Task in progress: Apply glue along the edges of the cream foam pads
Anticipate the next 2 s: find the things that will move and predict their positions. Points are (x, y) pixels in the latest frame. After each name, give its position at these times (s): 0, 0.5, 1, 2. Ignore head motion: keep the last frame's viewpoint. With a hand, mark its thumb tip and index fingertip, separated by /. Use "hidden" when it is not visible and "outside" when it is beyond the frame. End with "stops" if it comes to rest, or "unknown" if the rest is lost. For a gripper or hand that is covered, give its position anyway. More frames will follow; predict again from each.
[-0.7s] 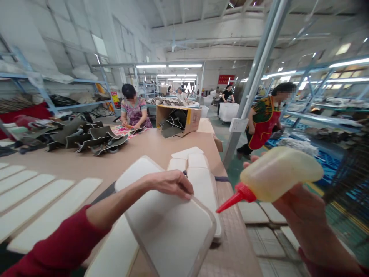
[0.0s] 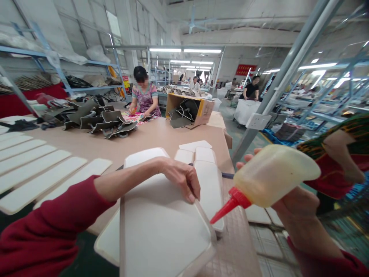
glue squeeze bottle with red nozzle: (271, 177) (244, 146) (259, 163) (247, 167)
cream foam pad: (161, 225) (158, 214) (166, 214) (160, 212)
left hand: (198, 213)/(196, 211) (185, 198)/(186, 199) (193, 199)/(194, 200) (189, 199)/(192, 200)
right hand: (294, 178)/(266, 150) (262, 147)/(259, 129) (273, 165)/(253, 145) (259, 165)/(239, 146)

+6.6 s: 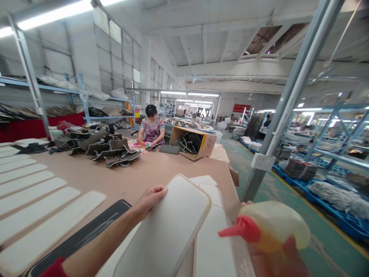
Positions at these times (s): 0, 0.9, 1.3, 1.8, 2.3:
glue squeeze bottle with red nozzle: (271, 227) (272, 209) (274, 196) (255, 196) (251, 197)
cream foam pad: (166, 231) (158, 243) (187, 242) (182, 243) (183, 243)
left hand: (171, 190)/(166, 196) (173, 192)/(168, 198) (174, 213)/(175, 219) (167, 210)/(167, 211) (169, 209)/(170, 210)
right hand: (287, 229)/(265, 208) (283, 207)/(266, 186) (280, 197)/(278, 184) (262, 198)/(261, 185) (256, 199)/(256, 187)

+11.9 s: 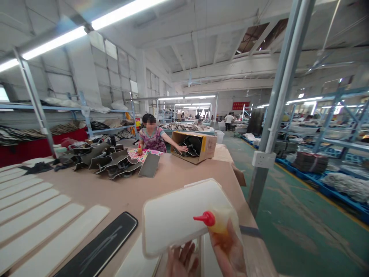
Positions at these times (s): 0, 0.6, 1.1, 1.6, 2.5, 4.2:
glue squeeze bottle with red nozzle: (221, 220) (225, 240) (269, 221) (257, 199) (262, 206) hidden
cream foam pad: (183, 214) (190, 237) (164, 246) (158, 241) (162, 235) (169, 232)
left hand: (174, 241)/(180, 243) (182, 232)/(180, 208) (157, 227)/(162, 209) (149, 225)/(156, 206) (148, 226)/(159, 204) (160, 217)/(164, 197)
right hand: (228, 221)/(225, 209) (235, 243)/(226, 229) (280, 219)/(265, 206) (258, 202)/(260, 183) (262, 211)/(266, 191) unknown

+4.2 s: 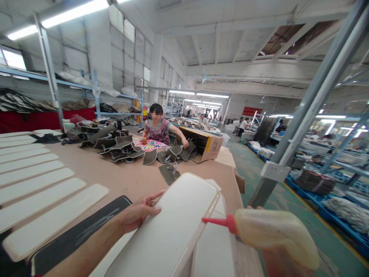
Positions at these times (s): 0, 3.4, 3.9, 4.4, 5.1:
glue squeeze bottle with red nozzle: hidden hidden hidden (270, 230) (262, 212)
cream foam pad: (170, 227) (172, 222) (171, 219) (164, 218) (173, 217)
left hand: (164, 211)/(167, 190) (168, 196)/(169, 183) (167, 195)/(167, 182) (163, 192)/(158, 181) (166, 206)/(161, 185)

